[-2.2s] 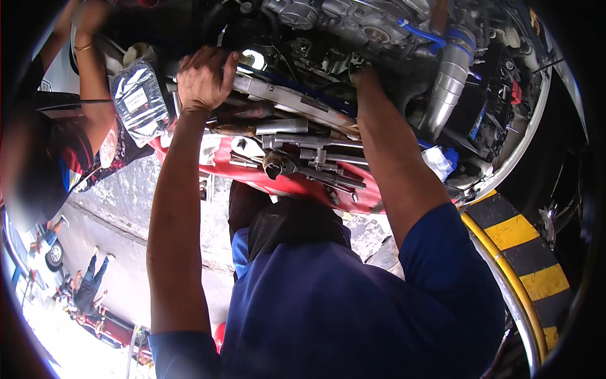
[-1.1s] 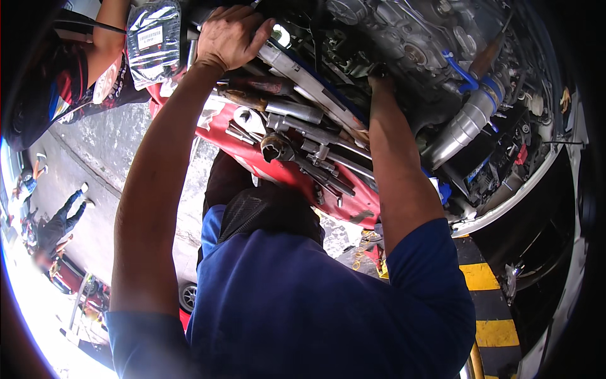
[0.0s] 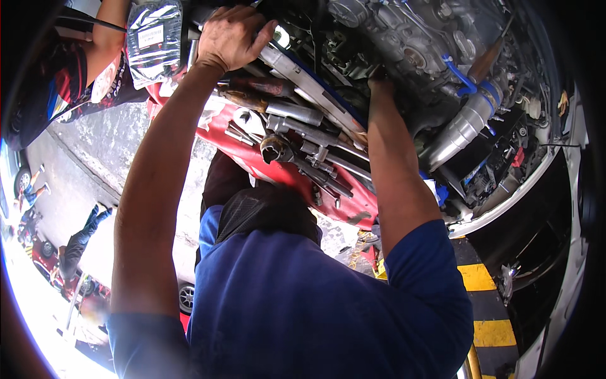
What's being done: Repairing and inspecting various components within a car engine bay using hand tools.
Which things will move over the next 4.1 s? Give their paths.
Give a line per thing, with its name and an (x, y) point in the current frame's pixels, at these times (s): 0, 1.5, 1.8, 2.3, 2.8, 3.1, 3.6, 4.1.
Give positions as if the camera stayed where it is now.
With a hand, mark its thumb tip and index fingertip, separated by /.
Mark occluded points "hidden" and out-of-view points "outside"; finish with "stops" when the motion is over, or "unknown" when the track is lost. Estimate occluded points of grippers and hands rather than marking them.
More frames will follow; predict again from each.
left hand: (277, 25)/(268, 17) (267, 26)/(259, 20) (262, 29)/(255, 24) (271, 26)/(264, 20) (240, 37)/(234, 31) (272, 26)/(260, 24) (274, 27)/(268, 16) (235, 130)/(241, 121)
right hand: (382, 78)/(387, 73) (368, 73)/(374, 74) (372, 64)/(377, 71) (375, 83)/(382, 86) (351, 89)/(349, 92) (379, 65)/(373, 66) (426, 153)/(417, 151) (377, 219)/(371, 208)

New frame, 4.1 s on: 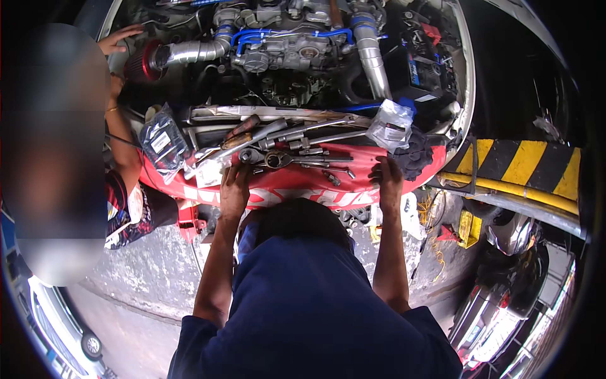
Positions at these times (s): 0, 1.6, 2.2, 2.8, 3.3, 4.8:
long wooden-handled screwdriver: (334, 7) (326, 2) outside outside outside outside
left hand: (248, 173)/(248, 164) (215, 150)/(212, 146) (215, 157)/(213, 153) (218, 143)/(214, 140) (220, 143)/(216, 140) (210, 149)/(207, 144)
right hand: (385, 159)/(377, 158) outside outside (286, 16)/(297, 6) outside outside

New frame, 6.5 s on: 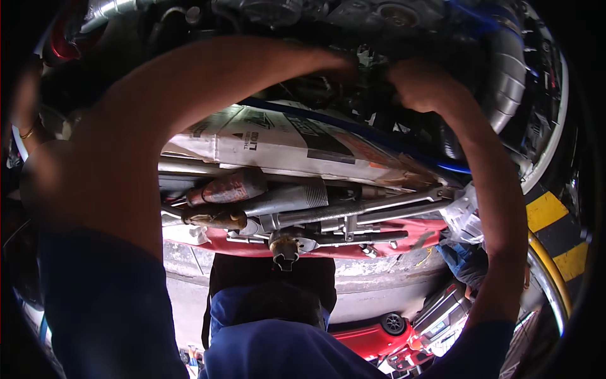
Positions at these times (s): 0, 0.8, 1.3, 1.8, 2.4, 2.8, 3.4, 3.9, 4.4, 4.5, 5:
left hand: (322, 75)/(324, 71) (386, 95)/(383, 94) (404, 90)/(394, 94) (403, 91)/(391, 92) (406, 93)/(391, 91) (405, 93)/(388, 91) (392, 95)/(384, 93) (376, 84)/(381, 85) (378, 89)/(384, 91) (381, 91)/(386, 93) (373, 85)/(376, 84)
right hand: (398, 84)/(393, 78) (411, 107)/(416, 94) (413, 109)/(412, 94) (412, 106)/(414, 99) (409, 109)/(413, 103) (407, 108)/(411, 101) (408, 106)/(413, 101) (403, 104)/(409, 100) (403, 109)/(405, 99) (404, 110)/(407, 100) (399, 105)/(404, 98)

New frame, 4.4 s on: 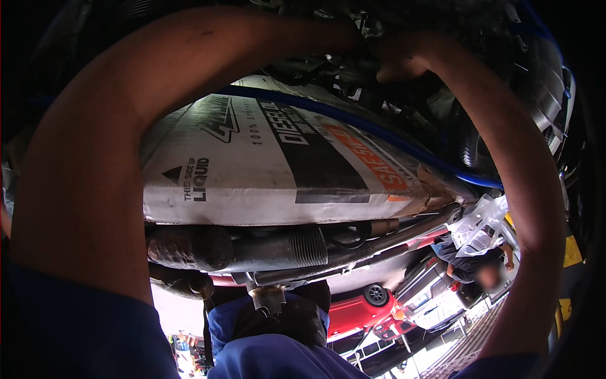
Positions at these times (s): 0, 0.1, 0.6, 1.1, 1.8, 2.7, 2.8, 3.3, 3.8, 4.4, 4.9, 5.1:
left hand: (345, 51)/(352, 52) (349, 53)/(355, 54) (338, 45)/(341, 44) (305, 50)/(306, 52) (348, 47)/(351, 43) unknown
right hand: (383, 76)/(383, 62) (384, 78)/(385, 64) (377, 72)/(382, 62) (357, 67)/(369, 60) (376, 73)/(382, 61) (396, 76)/(396, 63) (386, 74)/(385, 62) (386, 82)/(395, 67) (381, 79)/(390, 66) (381, 80)/(390, 68) (378, 80)/(390, 67) (375, 80)/(385, 67)

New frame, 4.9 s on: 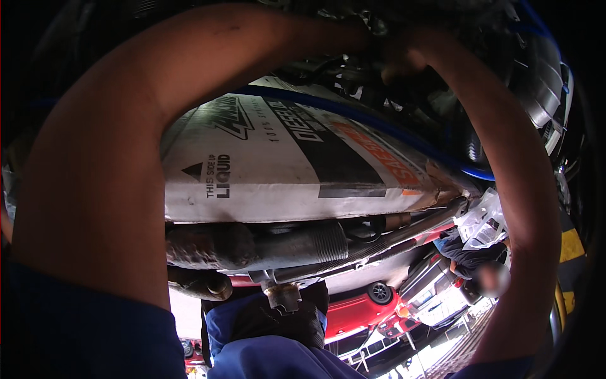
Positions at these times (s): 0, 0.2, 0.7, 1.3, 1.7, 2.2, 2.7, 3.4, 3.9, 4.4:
right hand: (383, 79)/(393, 66) (379, 79)/(389, 66) (378, 78)/(381, 59) (380, 75)/(387, 63) (377, 72)/(382, 61) (378, 76)/(381, 60) (377, 75)/(387, 63) (392, 84)/(394, 70) (395, 86)/(396, 72) (392, 88)/(401, 78)

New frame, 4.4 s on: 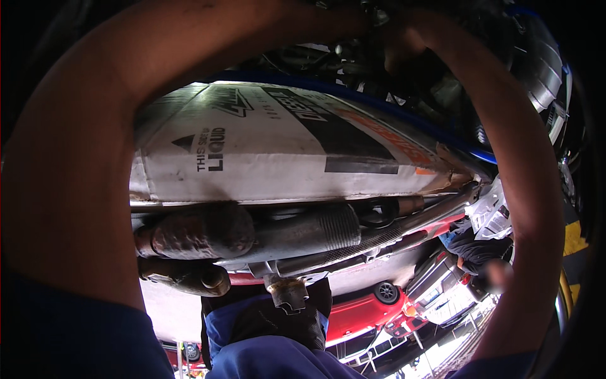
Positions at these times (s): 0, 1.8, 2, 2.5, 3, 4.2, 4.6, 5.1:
left hand: (359, 39)/(350, 32) (353, 39)/(350, 39) (351, 37)/(344, 37) (347, 34)/(344, 34) (343, 35)/(344, 32) (350, 35)/(349, 36) (375, 41)/(357, 40) (369, 35)/(350, 34)
right hand: (387, 72)/(396, 62) (388, 59)/(384, 50) (388, 58)/(384, 50) (386, 59)/(377, 43) (381, 59)/(379, 47) (394, 61)/(385, 47) (405, 70)/(408, 58) (400, 71)/(405, 56)

